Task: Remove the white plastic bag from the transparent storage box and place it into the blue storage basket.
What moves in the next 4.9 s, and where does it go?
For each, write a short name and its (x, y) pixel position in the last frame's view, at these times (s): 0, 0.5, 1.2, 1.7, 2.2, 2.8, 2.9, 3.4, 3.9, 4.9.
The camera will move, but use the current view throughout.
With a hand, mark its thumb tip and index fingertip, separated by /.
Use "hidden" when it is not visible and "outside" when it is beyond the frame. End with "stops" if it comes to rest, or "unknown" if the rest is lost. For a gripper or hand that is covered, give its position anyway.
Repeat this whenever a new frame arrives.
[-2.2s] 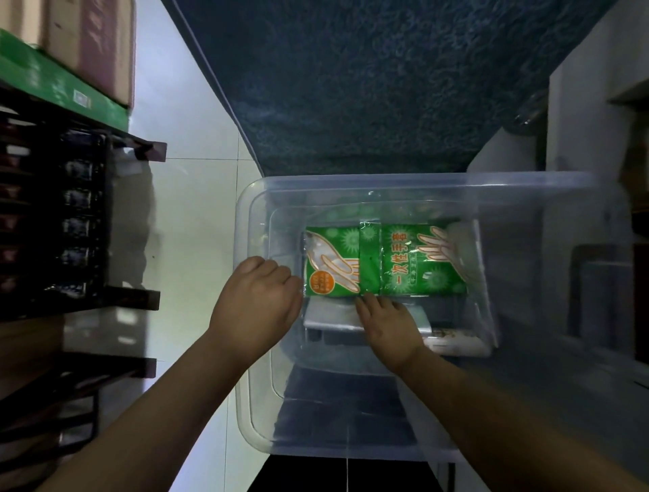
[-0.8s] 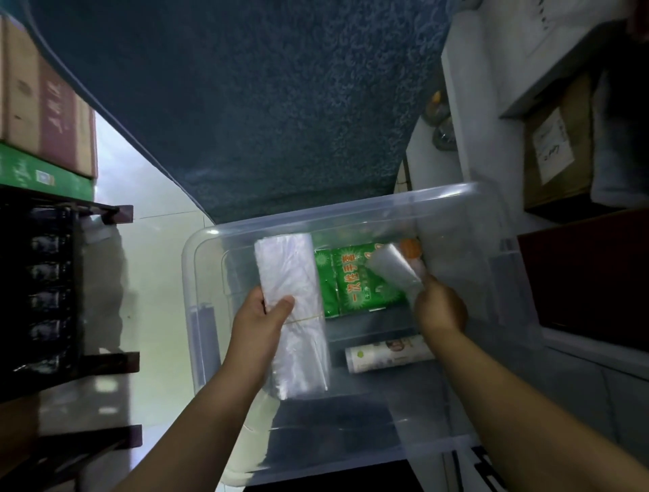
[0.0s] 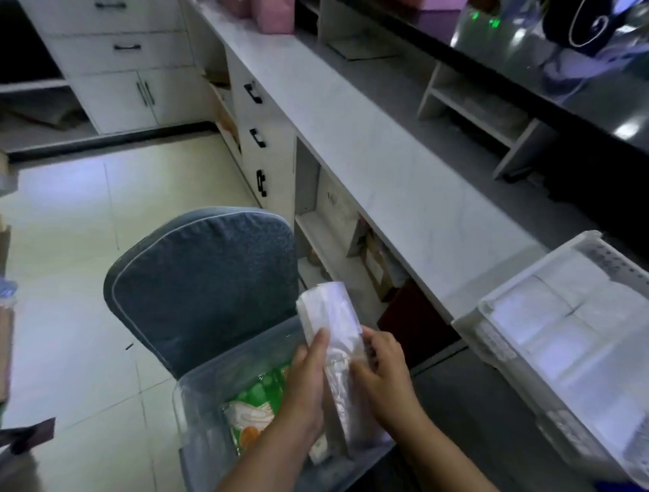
banded white plastic bag bundle: (338, 360) (515, 372) outside outside outside outside outside outside outside outside
banded white plastic bag bundle: (347, 370) (545, 388) outside outside outside outside outside outside outside outside
left hand: (329, 332)/(342, 340) (564, 353)/(542, 339) outside outside outside outside outside outside outside outside
right hand: (354, 358)/(350, 329) (537, 440)/(530, 394) outside outside outside outside outside outside outside outside

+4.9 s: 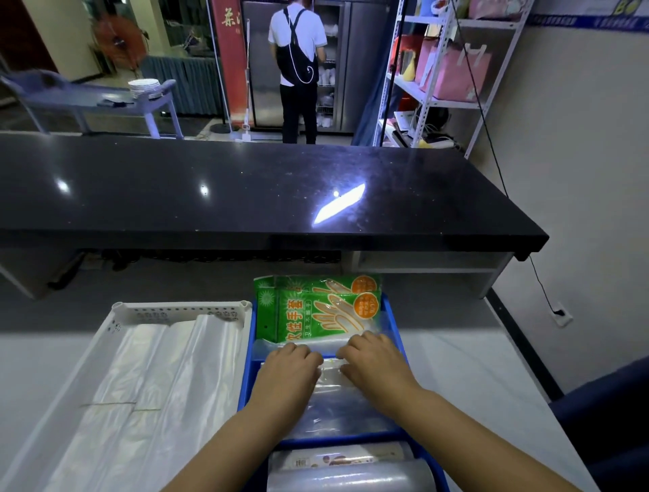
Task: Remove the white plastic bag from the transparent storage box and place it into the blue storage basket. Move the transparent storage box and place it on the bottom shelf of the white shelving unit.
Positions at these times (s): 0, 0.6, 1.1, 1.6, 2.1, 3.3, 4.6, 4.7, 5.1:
left hand: (320, 363)/(323, 354) (286, 377)/(291, 370) (280, 463)/(284, 429) (249, 461)/(263, 427) outside unknown
right hand: (340, 361)/(336, 347) (379, 374)/(378, 367) (369, 392)/(368, 380) (396, 394)/(380, 382) outside outside outside outside unknown

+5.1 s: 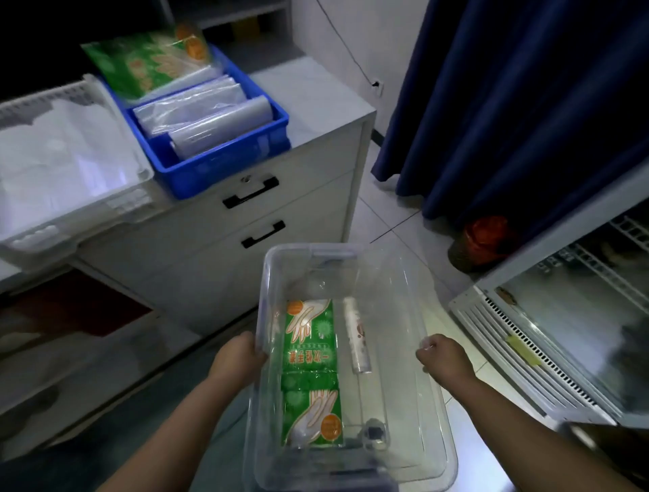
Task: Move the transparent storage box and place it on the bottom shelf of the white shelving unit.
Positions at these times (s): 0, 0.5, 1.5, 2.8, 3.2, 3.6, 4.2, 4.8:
transparent plastic storage box: (347, 370) (465, 281) (472, 93) (353, 6) outside outside outside outside
left hand: (262, 351)/(255, 353) (379, 253)/(371, 256) (416, 77)/(410, 78) (313, 15)/(312, 15) outside outside outside outside
right hand: (419, 354)/(419, 353) (533, 274)/(537, 281) (521, 97)/(524, 98) (378, 1)/(381, 2) outside outside outside outside

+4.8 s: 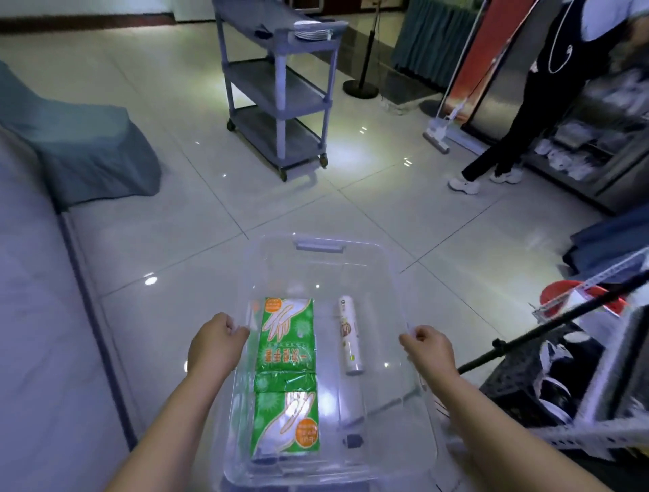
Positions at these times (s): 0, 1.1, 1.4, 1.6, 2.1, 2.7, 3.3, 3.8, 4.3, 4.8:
transparent plastic storage box: (327, 360) (405, 174) (436, 158) (451, 154) (507, 178) (519, 232) (495, 259) stops
left hand: (242, 328)/(233, 335) (369, 140)/(362, 142) (407, 127)/(402, 127) (426, 125)/(422, 124) (491, 151)/(488, 148) (500, 210)/(496, 208) (476, 239)/(473, 237) (477, 241)/(474, 238) (535, 241)/(539, 242) (542, 247)/(542, 247)
right hand: (403, 340)/(412, 349) (453, 184)/(454, 186) (479, 169)/(478, 172) (492, 166)/(491, 170) (544, 198)/(545, 197) (550, 252)/(549, 253) (522, 277)/(521, 280) (523, 281)/(524, 283) (573, 278)/(574, 278) (611, 311)/(601, 321)

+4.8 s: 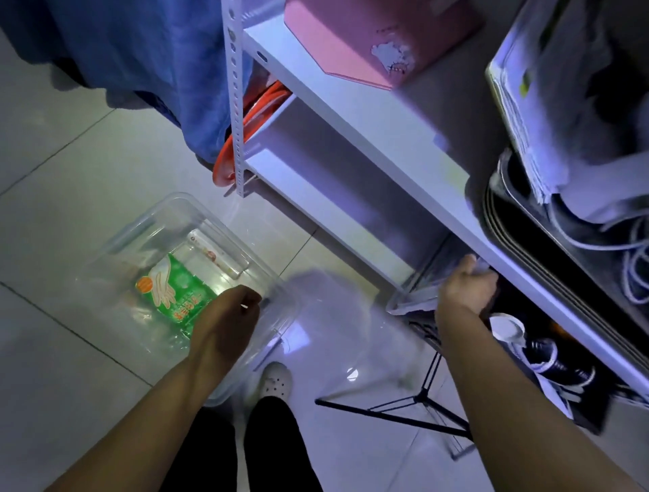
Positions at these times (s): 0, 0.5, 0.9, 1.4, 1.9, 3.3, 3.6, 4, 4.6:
transparent plastic storage box: (191, 296) (191, 296) (191, 296) (191, 296) (191, 296) (231, 278) (234, 284) (271, 287) (353, 270)
transparent plastic box lid: (436, 279) (317, 228) (218, 277) (191, 304) (197, 287) (237, 275) (238, 282) (275, 284) (354, 264)
left hand: (258, 302)/(260, 302) (269, 281)/(273, 272) (166, 318)/(159, 313) (139, 365)/(134, 373) (154, 357)/(150, 367) (152, 259)/(140, 263) (145, 260)/(132, 268) (158, 218)/(148, 217) (249, 187)/(240, 154)
right hand: (474, 259)/(474, 271) (277, 319)/(304, 306) (215, 374)/(230, 350) (267, 322)/(277, 304) (277, 317)/(297, 310) (307, 283)/(311, 291) (309, 289)/(312, 299) (347, 330)/(347, 328) (397, 343)/(397, 356)

